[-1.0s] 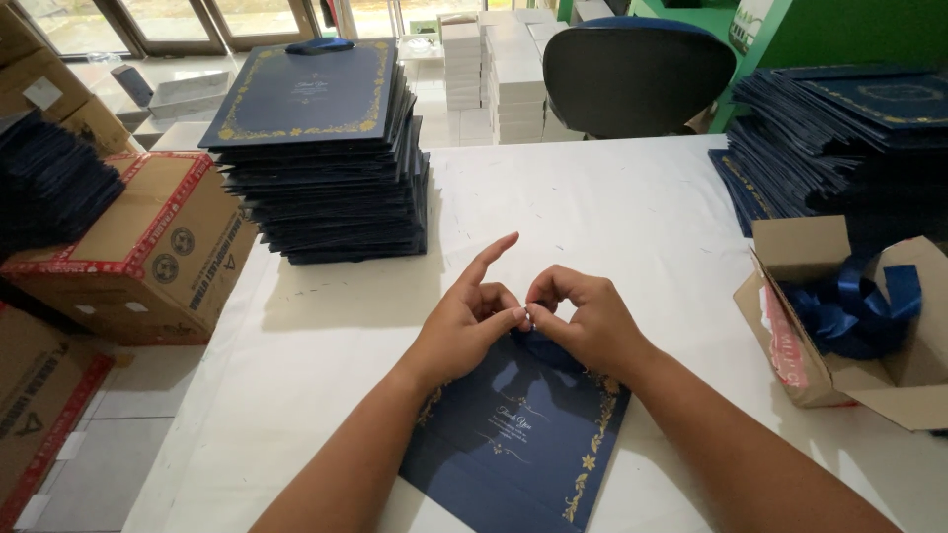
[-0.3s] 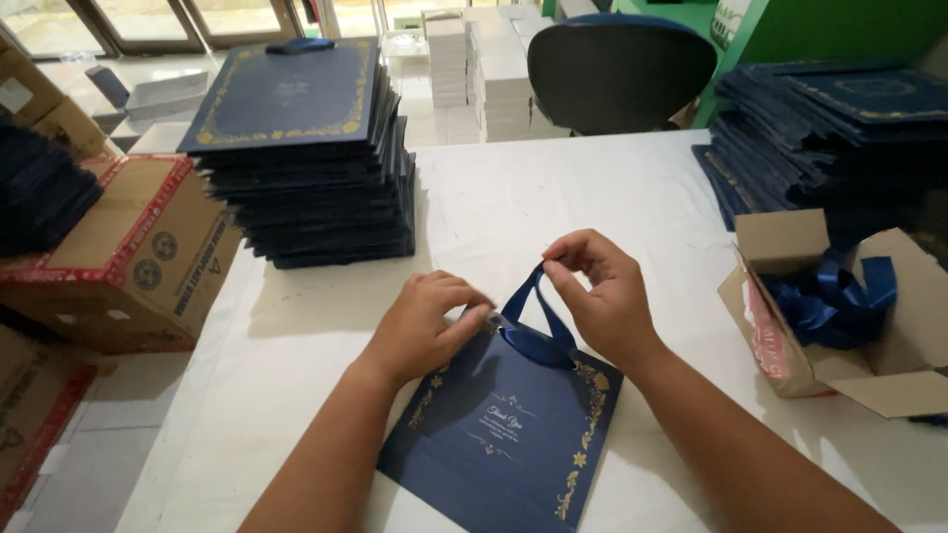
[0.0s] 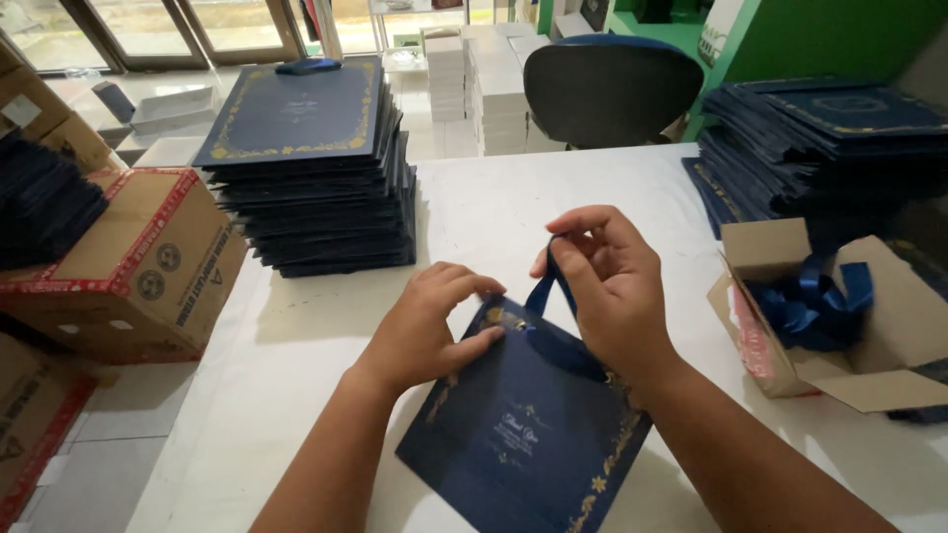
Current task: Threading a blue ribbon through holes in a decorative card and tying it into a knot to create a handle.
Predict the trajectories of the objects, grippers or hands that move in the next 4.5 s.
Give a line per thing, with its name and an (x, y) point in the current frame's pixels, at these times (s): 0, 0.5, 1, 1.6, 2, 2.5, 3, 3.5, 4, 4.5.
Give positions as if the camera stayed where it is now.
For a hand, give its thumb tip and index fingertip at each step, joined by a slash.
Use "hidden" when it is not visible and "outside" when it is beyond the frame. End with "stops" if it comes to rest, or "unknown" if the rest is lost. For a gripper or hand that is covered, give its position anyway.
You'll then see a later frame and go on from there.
navy gift bag with gold border: (521, 429) (608, 447) (588, 474) (545, 442) (565, 416) (565, 408) (543, 361) (540, 339) (544, 359) (513, 315)
blue satin ribbon handle: (554, 318) (677, 351) (663, 443) (541, 445) (548, 419) (545, 412) (549, 299) (532, 265) hidden hidden
left hand: (501, 335)/(505, 293) (576, 439)/(519, 429) (555, 514)/(526, 479) outside/(518, 434) (542, 507)/(508, 384) (545, 490)/(517, 382) (495, 348)/(456, 259) (482, 323)/(472, 291) (487, 350)/(488, 342) (452, 296)/(454, 290)
right hand: (560, 246)/(549, 231) (742, 242)/(807, 197) (705, 388)/(707, 414) (590, 446)/(557, 434) (627, 526)/(607, 448) outside/(571, 457) (707, 351)/(710, 224) (578, 288)/(573, 291) (619, 266)/(584, 286) (587, 291)/(584, 290)

